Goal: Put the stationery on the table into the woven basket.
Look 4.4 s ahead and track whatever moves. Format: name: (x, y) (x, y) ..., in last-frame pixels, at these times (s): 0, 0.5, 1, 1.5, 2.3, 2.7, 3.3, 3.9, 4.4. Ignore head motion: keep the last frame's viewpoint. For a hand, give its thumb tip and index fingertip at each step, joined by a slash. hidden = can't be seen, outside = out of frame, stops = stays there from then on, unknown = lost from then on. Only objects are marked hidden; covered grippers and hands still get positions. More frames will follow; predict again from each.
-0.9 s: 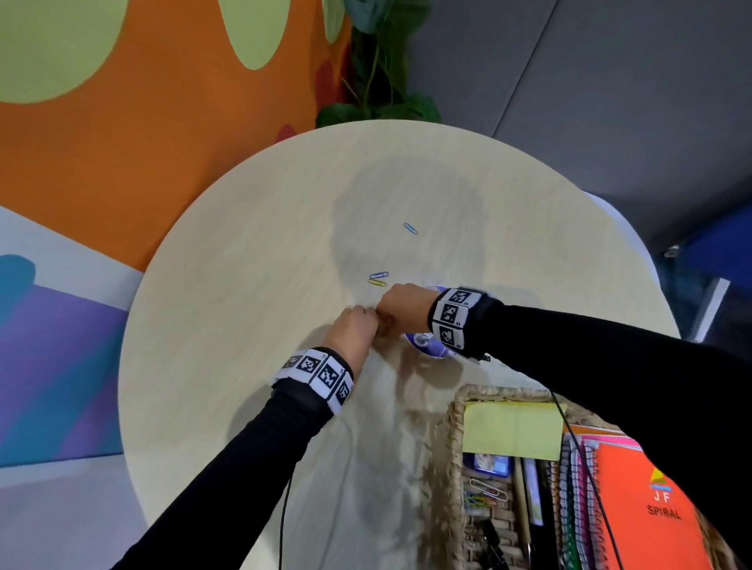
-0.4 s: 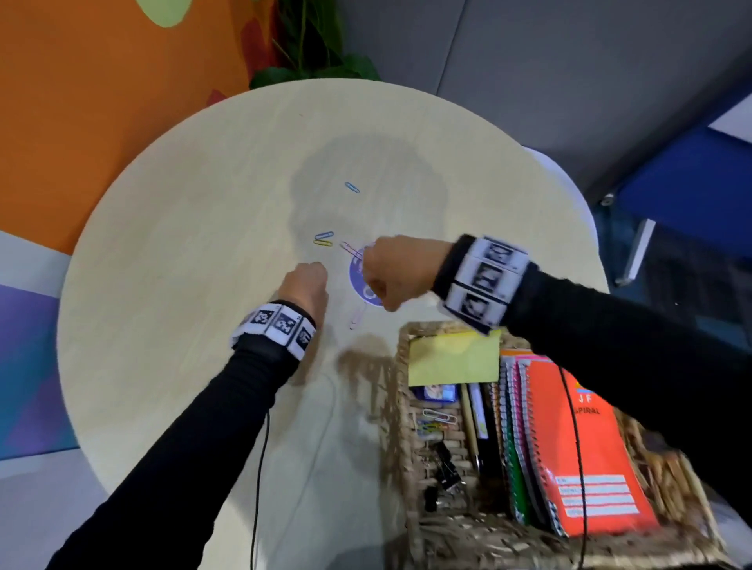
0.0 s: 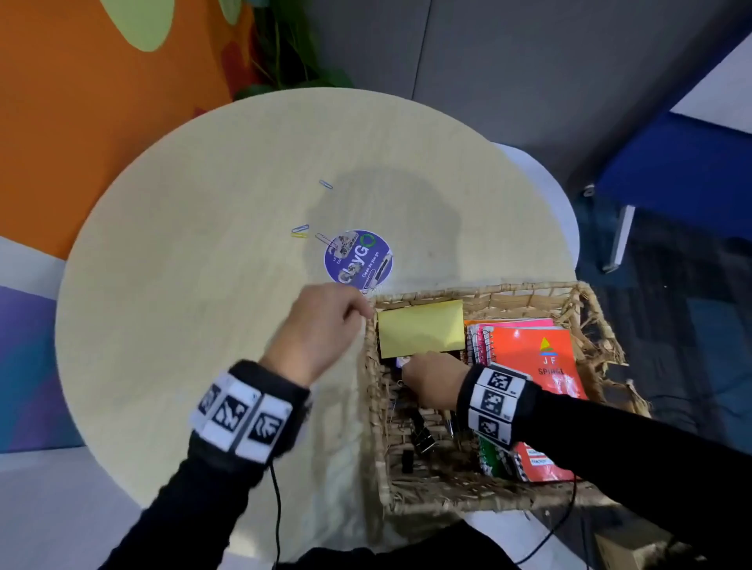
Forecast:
pale pink paper clip: hidden hidden (370, 284) (370, 284) (370, 284) (370, 284) (370, 284) (370, 284) (392, 304)
left hand: (353, 309)/(370, 313) (402, 429)/(398, 420) (333, 256)/(339, 254) (300, 231)/(303, 232) (331, 243)/(338, 243) (389, 386)/(398, 391) (379, 310)/(384, 307) (329, 293)/(326, 297) (328, 301)/(324, 294)
right hand: (422, 389)/(424, 386) (469, 389)/(467, 385) (431, 275)/(428, 274) (324, 231)/(335, 234) (426, 356)/(423, 363) (433, 375)/(438, 376) (460, 355)/(460, 355) (406, 232)/(404, 234) (370, 284)/(369, 280)

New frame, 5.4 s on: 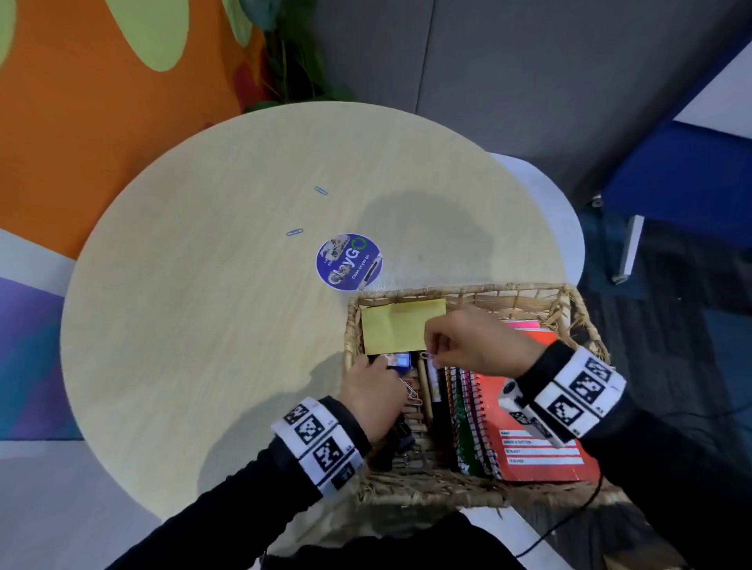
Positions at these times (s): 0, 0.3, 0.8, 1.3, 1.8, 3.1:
left hand: (384, 393)/(387, 391) (316, 306)/(323, 308) (280, 234)/(279, 228) (294, 231)/(290, 231) (290, 241)/(296, 247) (387, 385)/(401, 380)
right hand: (435, 359)/(432, 352) (406, 372)/(401, 375) (382, 347)/(385, 338) (339, 175)/(345, 180) (319, 190)/(325, 190) (449, 386)/(439, 387)

